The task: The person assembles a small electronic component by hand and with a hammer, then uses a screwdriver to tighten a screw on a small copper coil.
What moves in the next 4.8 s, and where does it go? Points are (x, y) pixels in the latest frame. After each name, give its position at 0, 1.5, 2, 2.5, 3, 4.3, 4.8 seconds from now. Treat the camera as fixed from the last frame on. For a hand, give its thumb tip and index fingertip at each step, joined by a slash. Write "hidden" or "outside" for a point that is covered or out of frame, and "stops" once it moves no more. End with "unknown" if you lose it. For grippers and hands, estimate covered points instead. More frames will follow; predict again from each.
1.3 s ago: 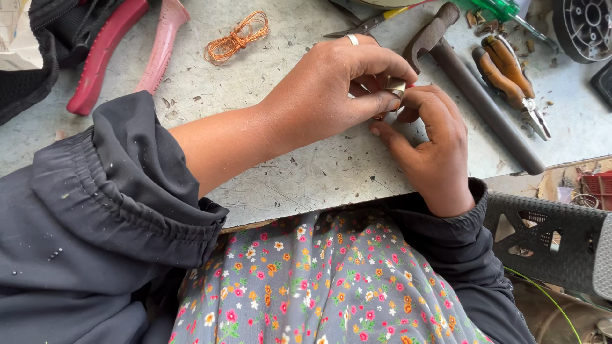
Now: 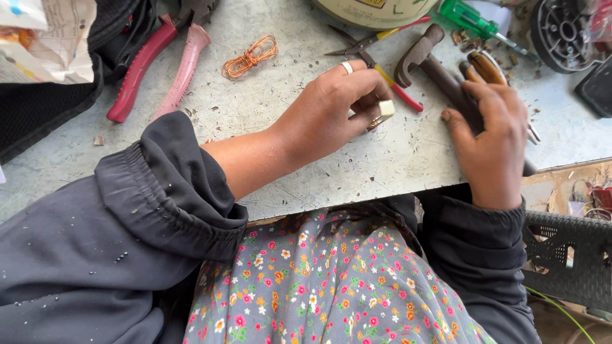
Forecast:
brass-colored metal bracket: (384, 111) (357, 80) (358, 72) (372, 86) (366, 85) (383, 99) (390, 101)
small copper coil on white bobbin: (373, 124) (366, 111) (366, 111) (368, 110) (369, 109) hidden hidden
claw hammer: (456, 94) (456, 94) (456, 94) (456, 94) (456, 94) (445, 101) (462, 91)
orange-handled pliers: (492, 76) (482, 82) (508, 109) (411, 154) (417, 153) (501, 94) (501, 94)
left hand: (379, 114)/(383, 100) (356, 89)/(378, 63) (367, 87)/(372, 55) (371, 102)/(390, 68) (371, 97)/(388, 70) (379, 115)/(393, 86) (388, 116)/(387, 100)
right hand: (450, 113)/(477, 85) (470, 99)/(476, 86) (520, 140)/(556, 137) (438, 170)/(447, 166) (410, 205)/(427, 152) (442, 135)/(467, 104) (472, 120)/(479, 106)

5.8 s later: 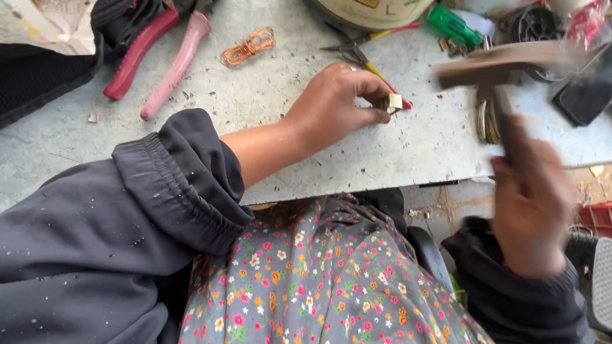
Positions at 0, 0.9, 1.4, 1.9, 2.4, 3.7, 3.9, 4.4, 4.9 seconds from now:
brass-colored metal bracket: (394, 102) (404, 96) (400, 104) (394, 106) (395, 108) (399, 100) (387, 111) (395, 109) (419, 102)
small copper coil on white bobbin: hidden hidden hidden hidden hidden (388, 106) (374, 108) (381, 106) (384, 106)
claw hammer: (505, 115) (485, 125) (474, 130) (580, 148) (449, 128) (564, 118) (477, 105) (437, 100) (426, 84)
left hand: (389, 119)/(395, 101) (400, 112)/(398, 94) (390, 115)/(401, 98) (383, 121)/(397, 105) (385, 122)/(390, 100) (384, 113)/(389, 98) (373, 119)/(392, 102) stops
right hand: (500, 164)/(516, 129) (469, 161)/(500, 125) (470, 171)/(495, 140) (506, 172)/(515, 152) (486, 183)/(499, 151) (520, 166)/(571, 125) (481, 141)/(493, 101) (429, 125)/(443, 83) (425, 105)/(433, 89)

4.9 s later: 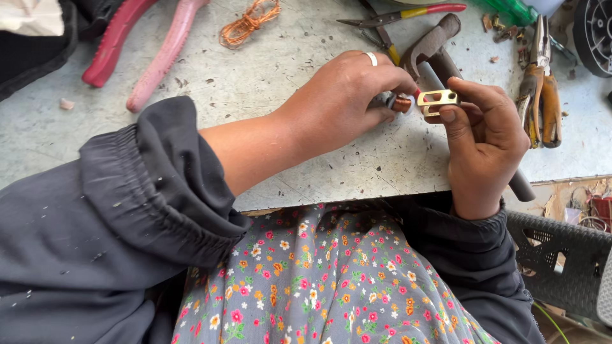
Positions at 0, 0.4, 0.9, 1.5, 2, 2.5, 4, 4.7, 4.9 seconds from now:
brass-colored metal bracket: (438, 100) (429, 98) (411, 106) (404, 111) (420, 109) (397, 101) (399, 99) (404, 109) (394, 114)
small copper coil on white bobbin: (400, 104) (400, 97) (403, 89) (393, 94) (380, 103) (378, 106) hidden hidden hidden
left hand: (389, 116)/(408, 95) (385, 103)/(417, 78) (385, 93)/(424, 77) (396, 107)/(424, 78) (384, 106)/(392, 91) (384, 103)/(390, 93) (396, 112)/(397, 92) (388, 121)/(392, 104) (388, 124)/(395, 108)
right hand: (444, 104)/(454, 87) (433, 107)/(448, 84) (416, 114)/(427, 91) (409, 117)/(414, 100) (419, 114)/(430, 94) (403, 104)/(403, 95) (398, 107)/(411, 97) (421, 113)/(439, 84) (393, 130)/(399, 109)

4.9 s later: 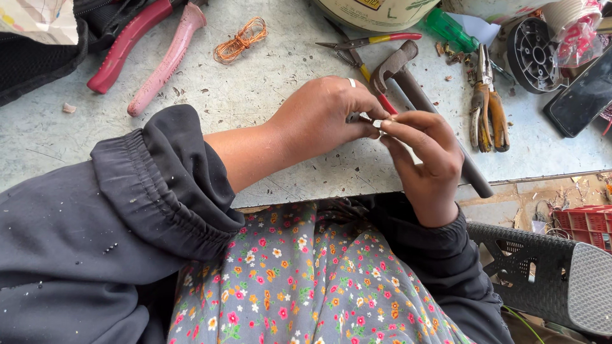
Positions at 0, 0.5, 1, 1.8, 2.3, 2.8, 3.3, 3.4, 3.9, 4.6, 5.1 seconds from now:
brass-colored metal bracket: (382, 126) (385, 122) (382, 120) (382, 118) (381, 116) (382, 116) (396, 118) (395, 118) (397, 112) (384, 126) (395, 120)
claw hammer: (424, 105) (424, 105) (424, 105) (424, 105) (424, 105) (424, 105) (416, 100) (429, 97) (539, 153) (450, 131) (455, 129)
left hand: (376, 136)/(383, 120) (370, 135)/(382, 118) (367, 136)/(385, 112) (367, 126)/(379, 113) (367, 129)/(380, 111) (377, 129)/(380, 110) (375, 132)/(380, 116) (376, 131)/(381, 114) (373, 125)/(377, 109) (377, 118)/(378, 114) (383, 111)/(384, 106)
right hand: (381, 142)/(387, 122) (384, 132)/(386, 119) (385, 129)/(383, 118) (388, 126)/(385, 114) (382, 126)/(380, 115) (382, 126)/(378, 113) (413, 114)/(426, 85) (428, 109)/(439, 83) (507, 175)/(505, 166) (453, 148)/(462, 119) (391, 147)/(417, 105)

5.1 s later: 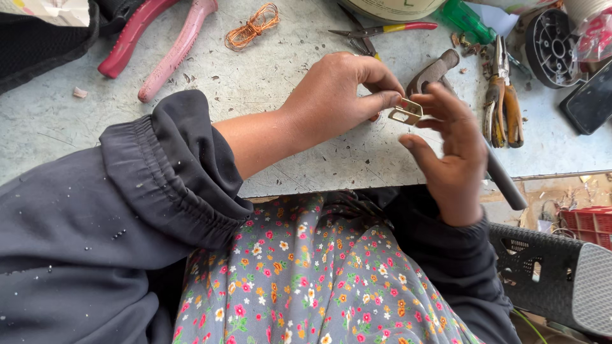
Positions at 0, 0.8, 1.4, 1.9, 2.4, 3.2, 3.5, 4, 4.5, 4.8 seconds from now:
brass-colored metal bracket: (406, 112) (499, 45) stops
small copper coil on white bobbin: hidden (403, 91) outside outside outside outside outside outside outside outside
red and yellow handled snips: (370, 33) (370, 33) (370, 33) (389, 55) outside outside outside outside (383, 2) (372, 15)
left hand: (399, 99)/(400, 93) (402, 88)/(400, 86) (348, 14)/outside outside outside outside outside/(313, 0) outside outside outside
right hand: (405, 136)/(433, 92) (477, 107)/(507, 83) (397, 88)/(401, 68) (395, 89)/(418, 36) outside (358, 3)/outside outside outside outside (342, 8)/outside

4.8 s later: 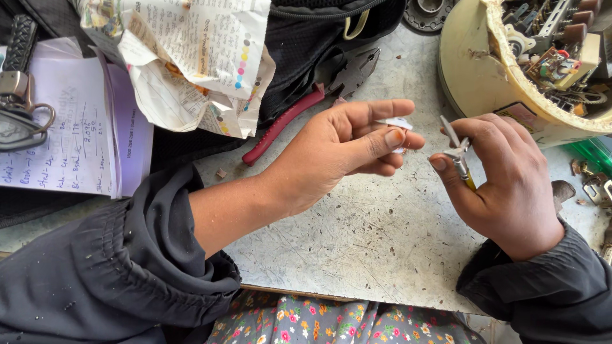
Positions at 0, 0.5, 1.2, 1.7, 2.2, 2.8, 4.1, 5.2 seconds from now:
small copper coil on white bobbin: (396, 133) (404, 136) (399, 138) (399, 132) (394, 137) (381, 140) (396, 147) (384, 150)
red and yellow handled snips: (459, 156) (440, 154) (429, 152) (444, 155) (427, 150) (419, 156) (424, 160) (416, 169)
left hand: (394, 133)/(411, 107) (399, 146)/(418, 117) (398, 157)/(411, 135) (400, 153)/(415, 122) (391, 154)/(407, 143) (388, 154)/(389, 158) (401, 176)/(391, 163) (395, 167)/(381, 168)
right hand: (431, 155)/(451, 131) (429, 156)/(450, 124) (431, 158)/(450, 138) (432, 153)/(459, 141) (425, 154)/(445, 133) (425, 162)/(446, 156) (418, 167)/(442, 149) (393, 188)/(417, 193)

